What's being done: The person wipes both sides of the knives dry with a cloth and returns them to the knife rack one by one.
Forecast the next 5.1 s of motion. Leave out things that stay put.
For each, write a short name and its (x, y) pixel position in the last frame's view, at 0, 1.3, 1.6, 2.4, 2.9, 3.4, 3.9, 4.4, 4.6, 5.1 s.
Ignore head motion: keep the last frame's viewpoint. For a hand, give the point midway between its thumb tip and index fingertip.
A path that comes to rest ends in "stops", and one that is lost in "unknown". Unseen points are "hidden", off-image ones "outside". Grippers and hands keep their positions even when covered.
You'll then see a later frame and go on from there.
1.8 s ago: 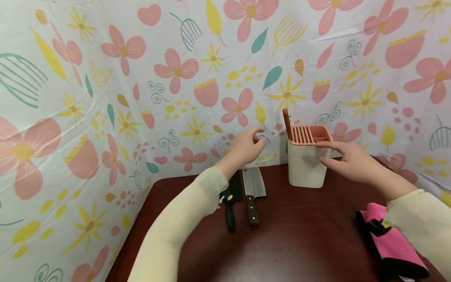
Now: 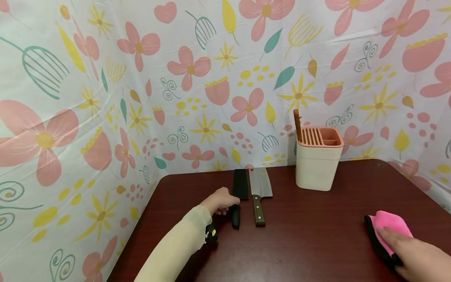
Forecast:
black kitchen knife: (239, 195) (239, 194) (240, 192) (244, 181) (252, 176) (250, 176) (250, 178) (251, 182) stops
pink and black cloth: (389, 233) (388, 233) (389, 232) (324, 147) (263, 121) (248, 133) (248, 143) (245, 151) (244, 155) (243, 164)
left hand: (242, 202) (244, 198) (247, 198) (251, 188) (259, 186) (259, 186) stops
right hand: (393, 245) (397, 248) (399, 244) (342, 150) (278, 121) (262, 137) (260, 149) (257, 159) (257, 164) (258, 175)

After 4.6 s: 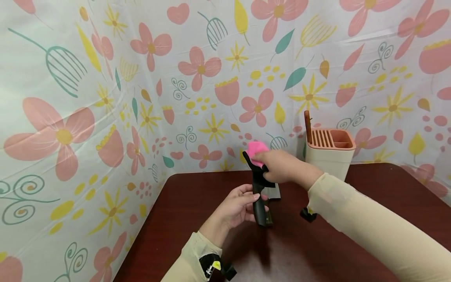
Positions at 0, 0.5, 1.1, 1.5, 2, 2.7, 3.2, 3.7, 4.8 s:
black kitchen knife: (259, 184) (257, 184) (256, 186) (256, 186) (260, 179) (259, 180) (258, 180) (252, 180) (250, 175)
pink and black cloth: (256, 155) (257, 165) (260, 173) (263, 176) (264, 130) (262, 136) (263, 144) (257, 155) (266, 176)
left hand: (268, 191) (266, 191) (265, 190) (267, 190) (267, 191) (267, 189) (266, 189) (262, 186) (259, 183)
right hand: (266, 165) (267, 176) (272, 185) (275, 183) (276, 130) (268, 145) (269, 160) (269, 174) (278, 187)

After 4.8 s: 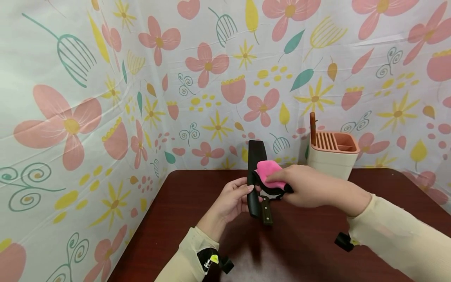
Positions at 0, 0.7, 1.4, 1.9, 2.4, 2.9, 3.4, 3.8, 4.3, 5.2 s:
black kitchen knife: (254, 175) (261, 177) (260, 178) (257, 180) (256, 182) (256, 181) (258, 180) (262, 177) (262, 177) (255, 178)
pink and black cloth: (271, 176) (278, 132) (264, 142) (261, 154) (261, 165) (266, 172) (273, 170) (268, 131) (261, 140) (258, 154)
right hand: (283, 187) (291, 130) (268, 152) (266, 167) (271, 179) (276, 182) (283, 167) (280, 128) (269, 145) (265, 165)

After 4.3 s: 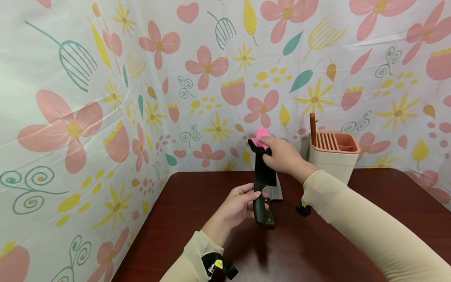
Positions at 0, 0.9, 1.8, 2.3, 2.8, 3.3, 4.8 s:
pink and black cloth: (261, 141) (258, 155) (261, 168) (267, 140) (258, 132) (260, 142) (266, 173)
left hand: (270, 188) (265, 183) (263, 182) (264, 182) stops
right hand: (269, 146) (265, 166) (271, 175) (279, 136) (267, 136) (266, 153) (279, 182)

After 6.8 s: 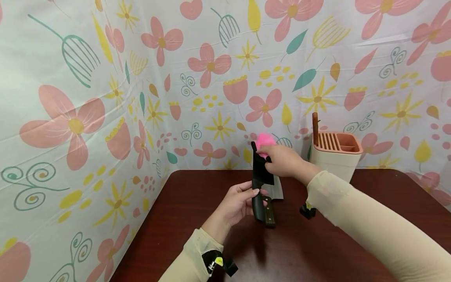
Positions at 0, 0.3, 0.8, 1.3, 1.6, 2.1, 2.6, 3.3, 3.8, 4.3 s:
pink and black cloth: (264, 145) (262, 151) (260, 160) (265, 170) (272, 174) (278, 163) (254, 172) (257, 177) (262, 185) (262, 189)
right hand: (270, 157) (269, 164) (269, 172) (277, 180) (284, 180) (291, 166) (262, 182) (266, 187) (271, 195) (271, 198)

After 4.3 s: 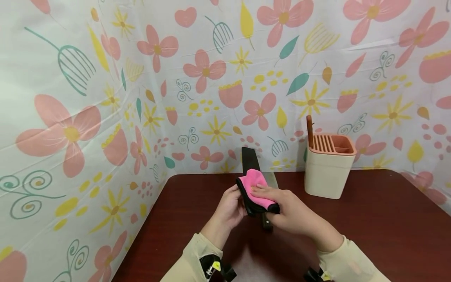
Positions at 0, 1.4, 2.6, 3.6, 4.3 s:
pink and black cloth: (257, 191) (283, 183) (254, 172) (255, 190) (265, 185)
right hand: (267, 200) (296, 185) (261, 182) (265, 203) (275, 181)

